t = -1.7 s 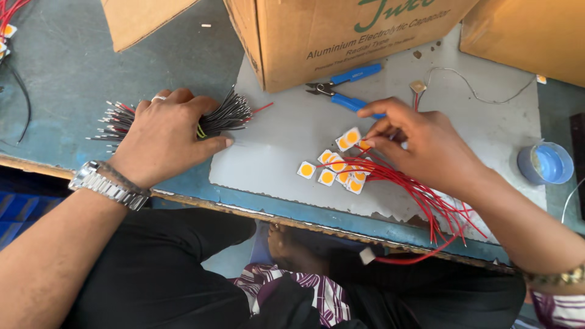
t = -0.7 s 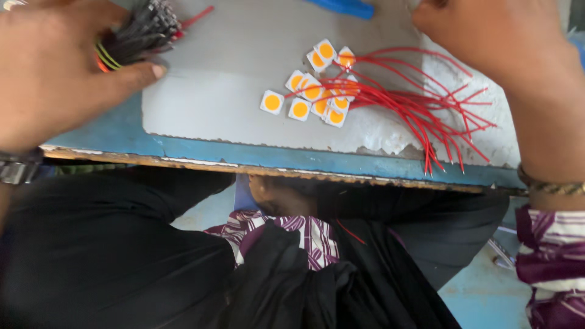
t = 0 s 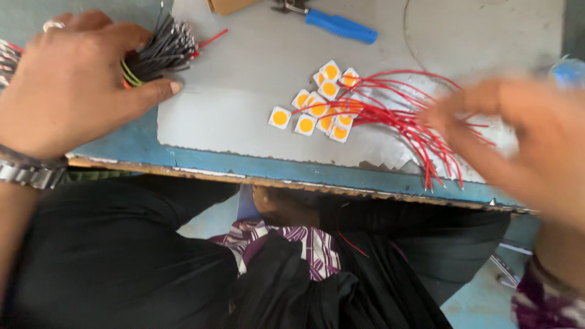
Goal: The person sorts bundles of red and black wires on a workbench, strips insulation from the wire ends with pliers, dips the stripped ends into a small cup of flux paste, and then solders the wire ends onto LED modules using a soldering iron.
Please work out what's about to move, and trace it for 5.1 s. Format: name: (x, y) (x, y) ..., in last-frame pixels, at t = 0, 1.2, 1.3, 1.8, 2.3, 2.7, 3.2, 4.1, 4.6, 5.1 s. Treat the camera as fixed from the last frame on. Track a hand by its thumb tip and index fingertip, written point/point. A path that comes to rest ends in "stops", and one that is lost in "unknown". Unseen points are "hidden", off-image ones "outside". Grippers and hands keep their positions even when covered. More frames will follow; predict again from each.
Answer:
banded bundle of black and red wires: (114, 64) (155, 44) (159, 41) (157, 32) (159, 8) (241, 61) (259, 106) (265, 116) (249, 96) (247, 85)
small bunch of black wires: hidden hidden hidden hidden hidden hidden hidden (307, 48) (311, 44) (307, 60)
LED module with red wire: hidden hidden hidden (360, 188) (364, 71) (375, 55) stops
left hand: (166, 88)/(139, 47) (192, 82)/(154, 54) (194, 80)/(161, 49) (192, 62)/(164, 38) (180, 31)/(158, 19) (256, 74)/(245, 71) (280, 95)/(285, 49) (289, 94)/(291, 68) (280, 46)/(286, 56) (290, 73)/(290, 65)
right hand: (434, 151)/(429, 129) (368, 227)/(361, 223) (370, 220)/(363, 215) (457, 183)/(449, 178) (442, 86)/(442, 82) (371, 117)/(369, 96) (277, 62)/(281, 31) (295, 64)/(296, 57) (307, 48)/(304, 44) (304, 69)/(291, 48)

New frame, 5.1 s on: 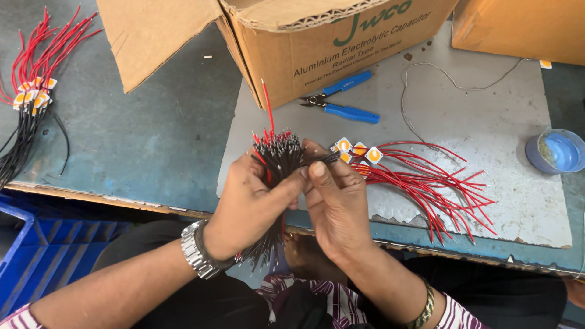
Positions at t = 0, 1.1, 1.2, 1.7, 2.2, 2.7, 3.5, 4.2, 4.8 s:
banded bundle of black and red wires: (274, 178) (207, 119) (190, 117) (149, 126) stops
small bunch of black wires: (320, 160) (509, 207) (508, 192) (406, 224) (328, 278) (355, 283) (335, 230) (347, 263) (351, 262)
left hand: (306, 174)/(306, 166) (221, 147)/(209, 120) (226, 140)/(214, 103) (364, 251)/(383, 248) (315, 295)/(316, 281) (339, 302)/(349, 287) (323, 250)/(333, 246) (347, 271)/(349, 279) (351, 270)/(352, 274)
right hand: (317, 168)/(308, 151) outside/(575, 153) outside/(558, 156) (422, 245)/(401, 239) (325, 293)/(312, 269) (350, 294)/(363, 252) (338, 236)/(330, 200) (351, 258)/(340, 237) (354, 257)/(347, 228)

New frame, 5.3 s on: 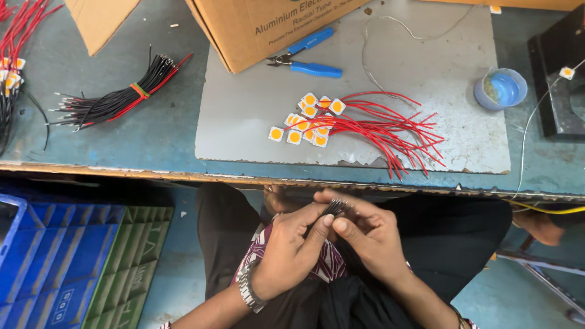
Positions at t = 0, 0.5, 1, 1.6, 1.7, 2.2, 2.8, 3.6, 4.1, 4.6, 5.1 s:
small bunch of black wires: (331, 211) (334, 209) (330, 213) (335, 219) (338, 223) (347, 219) (326, 203) (274, 216) (284, 212) (306, 215) (300, 217)
blue-handled cutting pliers: (303, 58) (303, 58) (303, 58) (303, 58) (303, 58) (303, 58) (303, 58) (303, 58) (340, 43) (366, 229) (343, 240)
left hand: (329, 218)/(336, 215) (325, 219)/(328, 221) (318, 221)/(320, 223) (322, 229)/(321, 228) (325, 232)/(329, 228) (336, 228)/(338, 224) (322, 213)/(332, 220) (268, 221)/(276, 224) (281, 218)/(281, 227) (312, 218)/(312, 221) (310, 220)/(311, 220)
right hand: (336, 220)/(330, 191) (334, 212)/(323, 204) (329, 218)/(322, 209) (333, 223)/(327, 217) (337, 227)/(331, 219) (346, 221)/(338, 211) (333, 208)/(335, 181) (323, 76)/(312, 35) (364, 56)/(365, 35) (374, 247)/(360, 213) (346, 253)/(334, 232)

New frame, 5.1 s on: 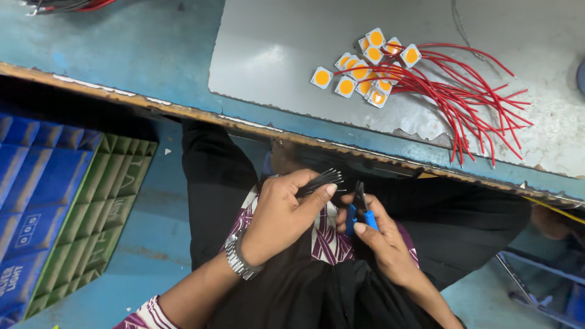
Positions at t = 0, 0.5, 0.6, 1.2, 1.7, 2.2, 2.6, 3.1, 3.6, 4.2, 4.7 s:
small bunch of black wires: (320, 182) (320, 191) (320, 192) (322, 194) (321, 195) (321, 196) (320, 197) (320, 198) (320, 197) (316, 193) (318, 201)
blue-handled cutting pliers: (360, 213) (353, 220) (353, 220) (353, 218) (352, 219) (352, 221) (351, 221) (352, 222) (352, 221) (351, 217) (354, 220)
left hand: (333, 188)/(331, 187) (335, 192)/(335, 195) (334, 194)/(336, 195) (333, 197)/(335, 192) (330, 197)/(333, 191) (330, 199)/(335, 196) (330, 199)/(334, 196) (330, 202)/(335, 196) (329, 201)/(336, 196) (328, 196)/(332, 194) (326, 205)/(332, 201)
right hand: (357, 226)/(345, 201) (349, 234)/(339, 206) (348, 234)/(338, 206) (348, 233)/(339, 210) (348, 233)/(338, 212) (347, 233)/(337, 218) (346, 234)/(335, 218) (347, 235)/(334, 218) (346, 234)/(333, 217) (345, 230)/(333, 216) (349, 234)/(335, 212)

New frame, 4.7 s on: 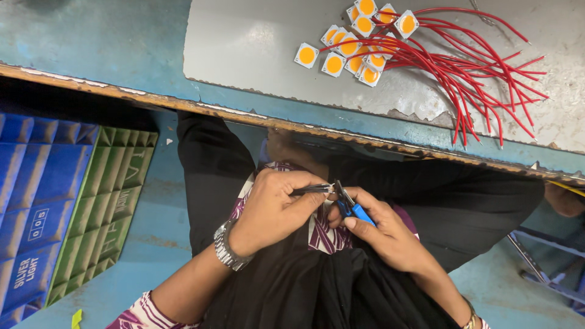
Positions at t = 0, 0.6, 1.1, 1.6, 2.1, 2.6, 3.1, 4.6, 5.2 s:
small bunch of black wires: (312, 189) (312, 186) (311, 186) (311, 185) (311, 184) (316, 176) (316, 174) (318, 181) (318, 183)
blue-handled cutting pliers: (351, 207) (351, 207) (350, 208) (350, 207) (350, 205) (362, 198) (359, 208) stops
left hand: (320, 193)/(327, 189) (323, 189)/(329, 184) (322, 188)/(329, 187) (323, 188)/(328, 187) (323, 187)/(328, 190) (322, 182)/(324, 178) (324, 180)/(327, 178) (332, 185)/(336, 181) (331, 186)/(334, 180)
right hand: (347, 221)/(332, 199) (346, 221)/(332, 198) (345, 222)/(332, 198) (344, 221)/(331, 199) (344, 218)/(332, 205) (356, 212)/(344, 195) (355, 223)/(339, 202) stops

